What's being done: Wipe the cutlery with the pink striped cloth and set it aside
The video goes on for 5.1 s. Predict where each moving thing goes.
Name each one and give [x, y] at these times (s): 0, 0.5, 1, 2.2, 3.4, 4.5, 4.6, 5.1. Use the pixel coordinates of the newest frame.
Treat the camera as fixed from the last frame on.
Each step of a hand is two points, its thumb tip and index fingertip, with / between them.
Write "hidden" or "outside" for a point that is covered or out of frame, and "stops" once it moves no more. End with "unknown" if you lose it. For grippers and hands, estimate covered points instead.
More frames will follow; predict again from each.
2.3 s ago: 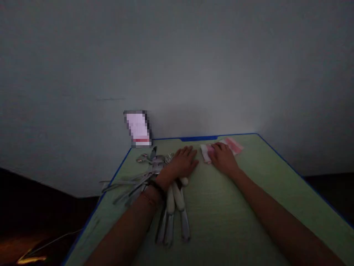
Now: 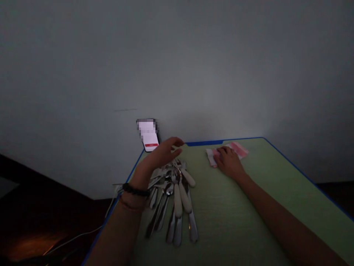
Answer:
cream-handled fork: [177, 194] [177, 194] [177, 194] [177, 194] [193, 188] [210, 159] [210, 158] [211, 155]
cream-handled fork: [186, 174] [186, 174] [190, 168] [198, 155] stops
cream-handled fork: [184, 194] [184, 194] [192, 187] [201, 196] stops
pile of steel cutlery: [165, 195] [166, 196] [167, 197] [170, 196] [167, 184] stops
right hand: [216, 156]/[217, 150] [217, 157]/[217, 150] [217, 157]/[217, 150] [217, 157]/[217, 151] [217, 156]/[217, 152] [230, 141]/[219, 142] stops

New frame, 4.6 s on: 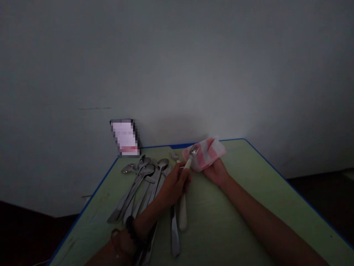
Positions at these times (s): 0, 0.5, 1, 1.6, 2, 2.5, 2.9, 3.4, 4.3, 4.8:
pink striped cloth: [205, 154] [205, 153] [199, 156] [195, 158] [202, 152] [201, 154] [197, 155] [198, 154] [192, 159] [192, 159]
cream-handled fork: [189, 163] [191, 161] [193, 166] [194, 168] [193, 163] [195, 164] [195, 166] [193, 163] [196, 169] [197, 169]
left hand: [188, 170]/[191, 168] [191, 170]/[189, 170] [194, 175]/[195, 182] [194, 175]/[197, 176] [192, 177]/[195, 178] [195, 178]/[195, 187] [194, 176]/[193, 189] [193, 174]/[192, 186] [198, 183]/[197, 187] [198, 183]/[197, 187]
right hand: [210, 144]/[202, 145] [211, 144]/[201, 144] [204, 149]/[198, 150] [198, 154]/[195, 157] [211, 147]/[201, 147] [207, 149]/[201, 149] [207, 152]/[204, 150] [203, 154]/[202, 151] [196, 158]/[195, 156] [196, 158]/[196, 153]

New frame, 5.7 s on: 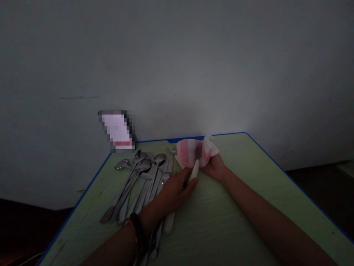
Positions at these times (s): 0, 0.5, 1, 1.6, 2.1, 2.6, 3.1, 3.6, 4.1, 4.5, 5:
pink striped cloth: [196, 152] [199, 151] [196, 153] [189, 155] [200, 151] [193, 153] [192, 152] [195, 151] [199, 152] [199, 152] [196, 153]
cream-handled fork: [196, 166] [196, 164] [198, 168] [198, 167] [201, 163] stops
left hand: [196, 180]/[196, 177] [194, 178]/[196, 171] [197, 191]/[201, 177] [199, 187]/[204, 183] [195, 178]/[191, 184] [195, 177]/[194, 184] [196, 176]/[193, 180] [197, 179]/[198, 181] [197, 177]/[195, 179] [197, 178]/[196, 181] [194, 177]/[196, 170]
right hand: [203, 142]/[197, 145] [205, 142]/[197, 144] [199, 144]/[195, 147] [199, 147]/[194, 155] [206, 149]/[204, 154] [199, 149]/[197, 152] [198, 149]/[197, 152] [201, 148]/[197, 150] [203, 148]/[201, 148] [201, 149]/[199, 152] [202, 148]/[198, 151]

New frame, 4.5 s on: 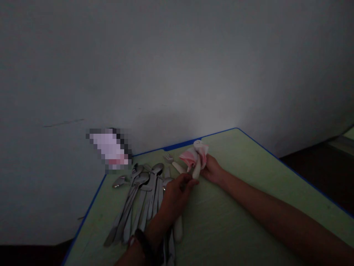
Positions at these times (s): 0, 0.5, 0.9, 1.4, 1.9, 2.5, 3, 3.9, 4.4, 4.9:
pink striped cloth: [195, 155] [192, 157] [190, 157] [195, 154] [190, 158] [188, 160] [193, 158] [186, 161] [185, 163] [185, 165]
cream-handled fork: [197, 165] [195, 165] [195, 166] [188, 159] [192, 167] [195, 169] [195, 167] [195, 170] [193, 172] [193, 173]
left hand: [196, 181]/[196, 184] [193, 181]/[194, 174] [195, 181]/[194, 180] [186, 175]/[189, 170] [192, 181]/[197, 177] [199, 189]/[204, 189] [197, 186]/[202, 184] [200, 190]/[204, 189] stops
right hand: [196, 152]/[194, 155] [197, 150]/[193, 154] [195, 151]/[191, 153] [205, 146]/[193, 147] [193, 154]/[191, 154] [194, 151]/[191, 154] [199, 147]/[192, 154] [194, 150]/[189, 159] [188, 159]/[185, 157] [188, 161]/[186, 160]

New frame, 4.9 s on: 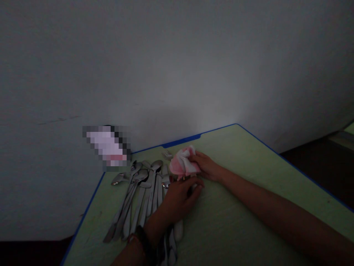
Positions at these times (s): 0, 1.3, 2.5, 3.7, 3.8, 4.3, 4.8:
pink striped cloth: [184, 161] [184, 161] [186, 155] [190, 152] [190, 152] [190, 153] [187, 155]
left hand: [200, 187]/[203, 188] [201, 188]/[204, 189] [194, 182]/[201, 174] [193, 176]/[191, 178] [192, 175]/[192, 185] [196, 181]/[200, 187] [194, 177]/[196, 183]
right hand: [187, 157]/[185, 157] [188, 153]/[185, 156] [195, 150]/[191, 150] [192, 149]/[192, 152] [193, 147]/[192, 151] [193, 148]/[191, 152] [192, 148]/[189, 155]

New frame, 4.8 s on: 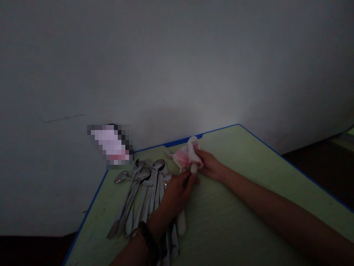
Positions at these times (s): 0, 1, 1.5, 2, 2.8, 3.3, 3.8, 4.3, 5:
pink striped cloth: [189, 154] [192, 181] [192, 182] [197, 154] [185, 154] [193, 150] [189, 152] stops
cream-handled fork: [194, 165] [180, 170] [178, 173] [182, 169] [187, 164] [191, 161] [191, 162] [193, 163] [192, 160]
left hand: [196, 176]/[198, 183] [176, 165]/[177, 171] [175, 166]/[181, 176] unknown
right hand: [194, 148]/[191, 155] [184, 169]/[187, 174] [186, 174]/[186, 176] [198, 143]/[192, 146] [193, 155]/[189, 158] [197, 145]/[193, 146] [195, 146]/[191, 150] [192, 152]/[188, 153] [192, 153]/[189, 156]

